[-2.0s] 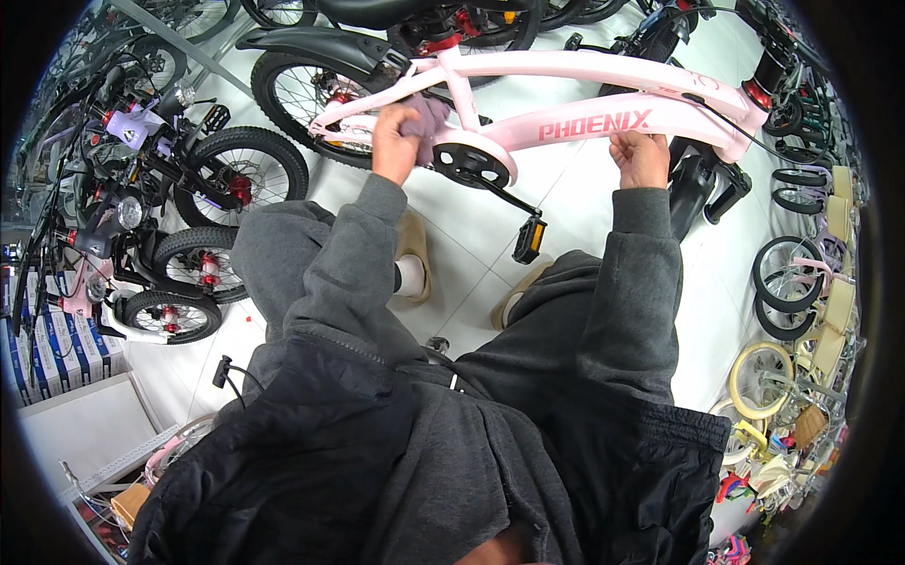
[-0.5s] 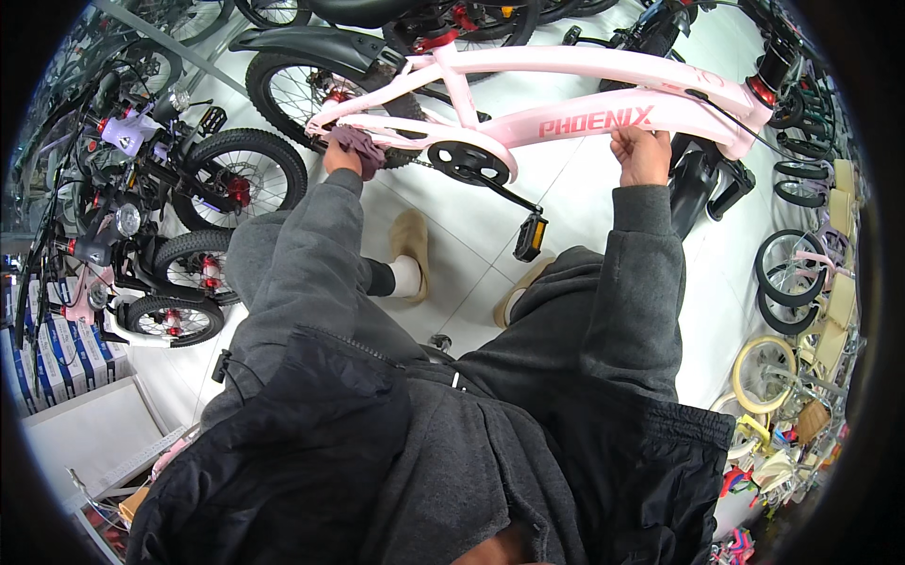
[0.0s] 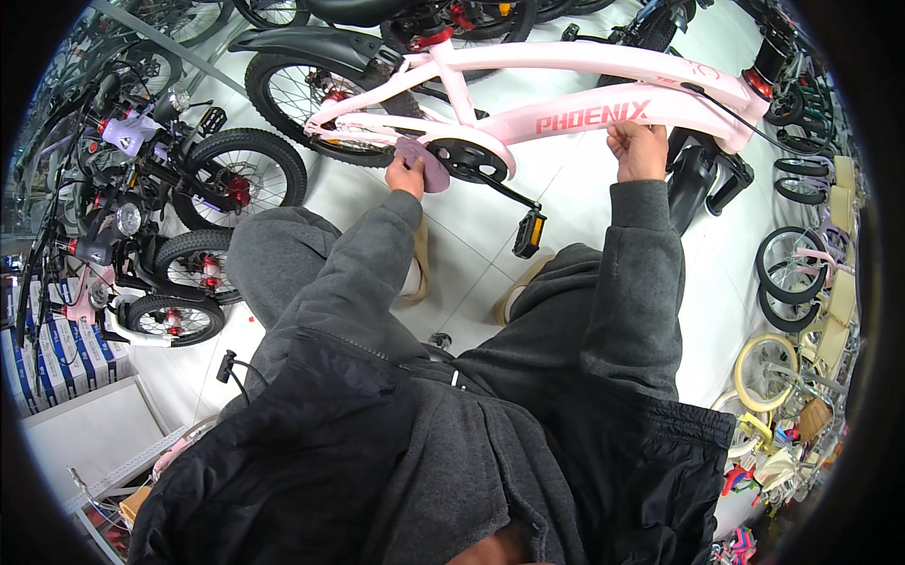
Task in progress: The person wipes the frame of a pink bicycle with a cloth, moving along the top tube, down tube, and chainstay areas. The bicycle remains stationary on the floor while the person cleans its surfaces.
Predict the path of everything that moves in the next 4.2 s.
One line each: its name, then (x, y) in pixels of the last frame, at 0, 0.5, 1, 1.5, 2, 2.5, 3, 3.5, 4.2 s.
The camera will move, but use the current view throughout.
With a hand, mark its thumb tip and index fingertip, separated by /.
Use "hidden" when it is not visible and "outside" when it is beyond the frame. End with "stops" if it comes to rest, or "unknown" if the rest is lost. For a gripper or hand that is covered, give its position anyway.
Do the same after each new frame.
purple cloth: (423, 162) (335, 140) (373, 146) (416, 125) (421, 124) (507, 154) (438, 107) (458, 129) (494, 171)
left hand: (419, 160)/(408, 159) (322, 133)/(310, 139) (351, 133)/(342, 134) (423, 150)/(417, 129) (428, 149)/(423, 127) (501, 176)/(508, 156) (428, 108)/(415, 93) (452, 148)/(449, 126) (520, 188)/(524, 180)

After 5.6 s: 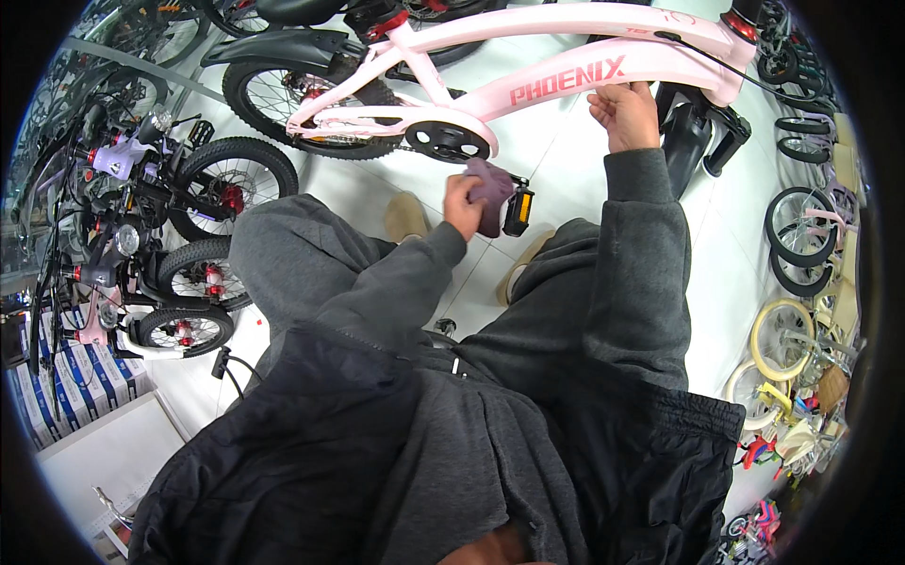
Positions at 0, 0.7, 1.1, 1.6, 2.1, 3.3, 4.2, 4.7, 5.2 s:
purple cloth: (489, 191) (482, 181) (490, 192) (482, 87) (488, 85) (495, 92) (512, 100) (483, 29) (489, 22)
left hand: (485, 203)/(479, 183) (468, 168)/(477, 162) (488, 182)/(498, 172) (478, 99)/(473, 80) (479, 98)/(476, 78) (491, 114)/(483, 86) (493, 125)/(498, 119) (457, 43)/(465, 26) (475, 36)/(479, 24)
right hand: (601, 84)/(608, 72) (599, 84)/(607, 72) (599, 87)/(606, 73) (599, 87)/(603, 73) (608, 85)/(607, 71) (585, 100)/(592, 80) (583, 114)/(588, 86) (576, 108)/(579, 87) (568, 110)/(577, 86)

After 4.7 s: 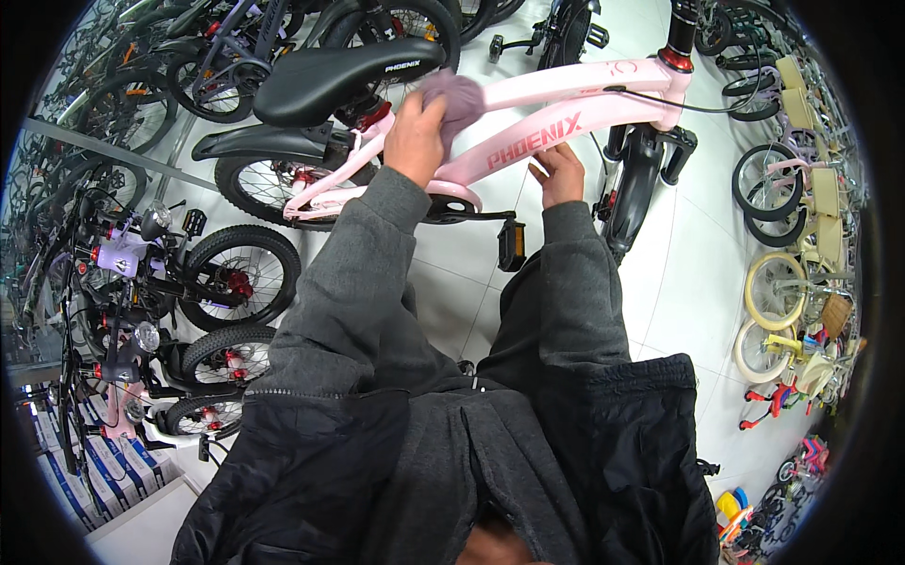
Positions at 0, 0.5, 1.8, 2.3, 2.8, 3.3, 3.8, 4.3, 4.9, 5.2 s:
purple cloth: (455, 103) (459, 96) (428, 125) (444, 160) (451, 166) (469, 136) (484, 156) (487, 148) (472, 146) (460, 161)
left hand: (435, 120)/(440, 103) (449, 111)/(451, 99) (415, 137)/(421, 119) (422, 142)/(435, 132) (450, 164)/(437, 142) (472, 157)/(466, 133) (488, 169)/(473, 133) (490, 169)/(478, 127) (481, 167)/(482, 141) (461, 174)/(459, 156)
right hand: (543, 154)/(542, 134) (537, 158)/(541, 133) (554, 159)/(553, 147) (555, 151)/(539, 153) (555, 158)/(550, 151) (537, 155)/(543, 143) (536, 158)/(540, 146) (532, 169)/(536, 141) stops

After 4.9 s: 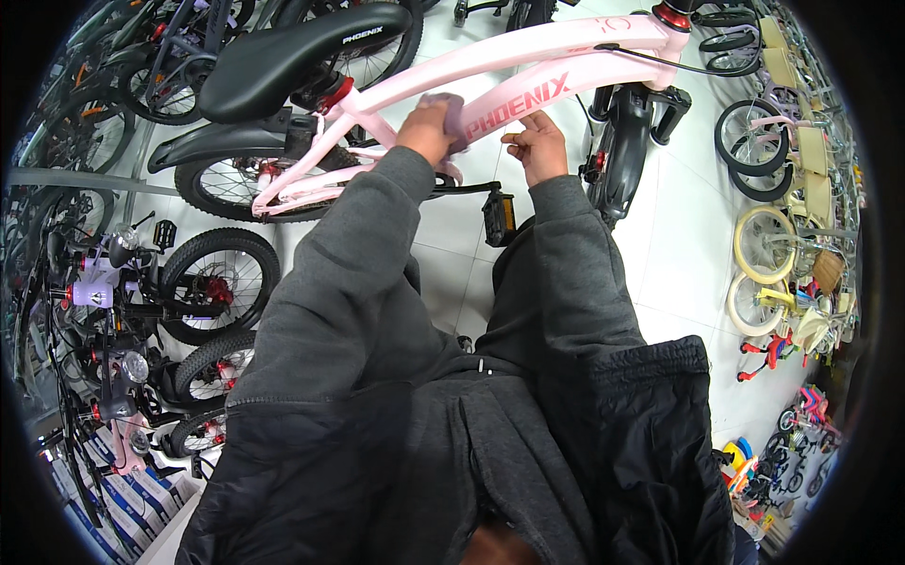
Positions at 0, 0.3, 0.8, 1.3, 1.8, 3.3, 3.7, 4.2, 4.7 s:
purple cloth: (447, 116) (434, 132) (545, 95) (472, 112) (440, 128) (336, 170) (433, 166) (392, 185) (417, 218)
black pedal with crank arm: (499, 218) (499, 218) (499, 218) (499, 218) (499, 218) (499, 218) (499, 218) (499, 218) (371, 210)
left hand: (458, 138)/(457, 110) (436, 146)/(432, 128) (546, 95)/(505, 62) (481, 117)/(467, 88) (447, 140)/(435, 119) (344, 187)/(336, 174) (436, 187)/(445, 171) (385, 206)/(393, 187) (419, 212)/(410, 202)

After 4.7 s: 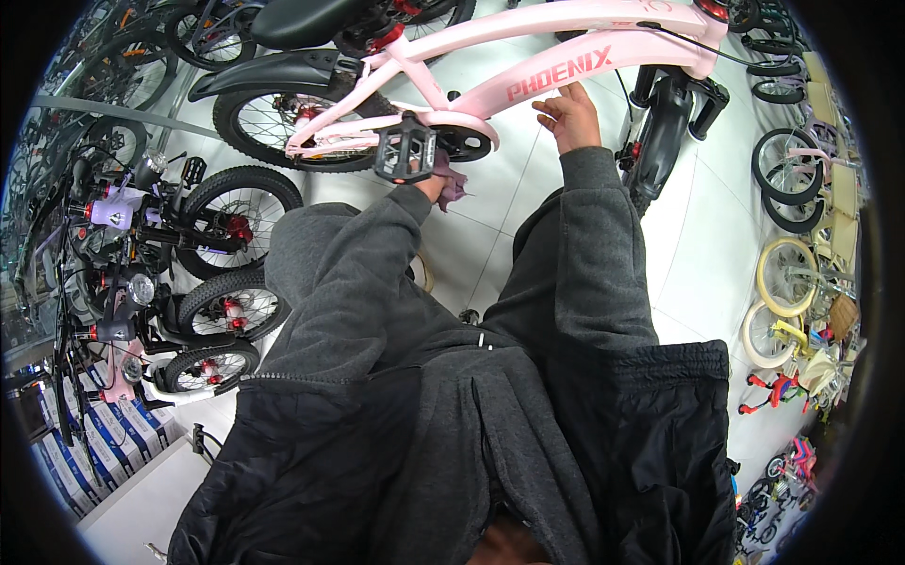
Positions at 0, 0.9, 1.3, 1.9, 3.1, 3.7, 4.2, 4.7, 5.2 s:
purple cloth: (448, 181) (496, 158) (483, 168) (453, 139) (479, 126) (494, 142) (487, 170) (427, 115) (346, 136)
black pedal with crank arm: (404, 153) (383, 199) stops
left hand: (451, 175)/(443, 165) (486, 160)/(488, 145) (480, 162)/(483, 153) (429, 135)/(434, 126) (473, 148)/(488, 132) (515, 164)/(516, 156) (475, 193)/(487, 175) (413, 137)/(423, 113) (345, 142)/(333, 132)

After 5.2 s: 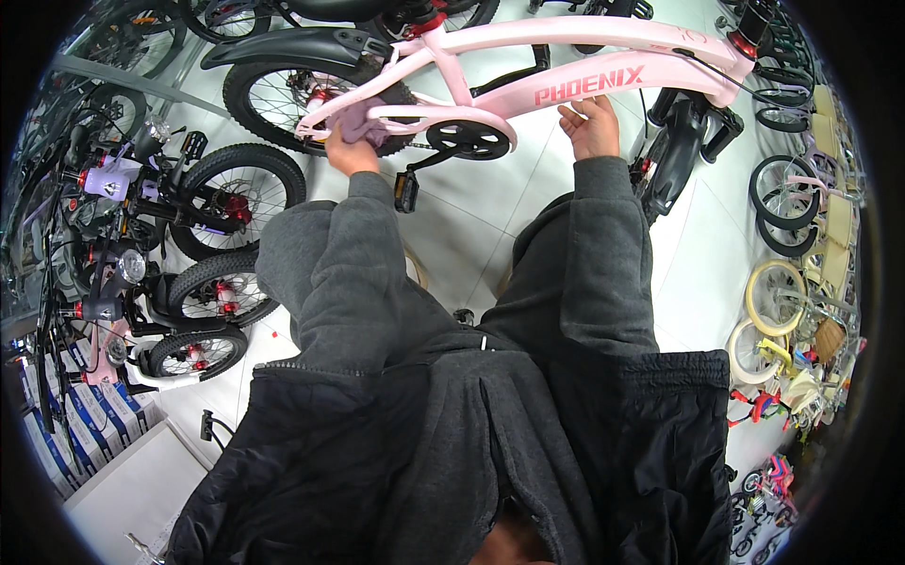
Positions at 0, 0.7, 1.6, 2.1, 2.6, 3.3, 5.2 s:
purple cloth: (361, 121) (403, 140) (432, 154) (423, 156) (425, 155) (398, 110) (453, 100)
left hand: (359, 128)/(347, 117) (398, 141)/(394, 135) (427, 154)/(425, 136) (420, 158)/(422, 140) (422, 153)/(423, 137) (410, 124)/(401, 104) (461, 110)/(477, 98)
right hand: (578, 103)/(579, 86) (573, 105)/(578, 85) (568, 104)/(582, 83) (566, 105)/(579, 86) (564, 105)/(579, 87) (565, 106)/(580, 85) (568, 310)/(571, 310)

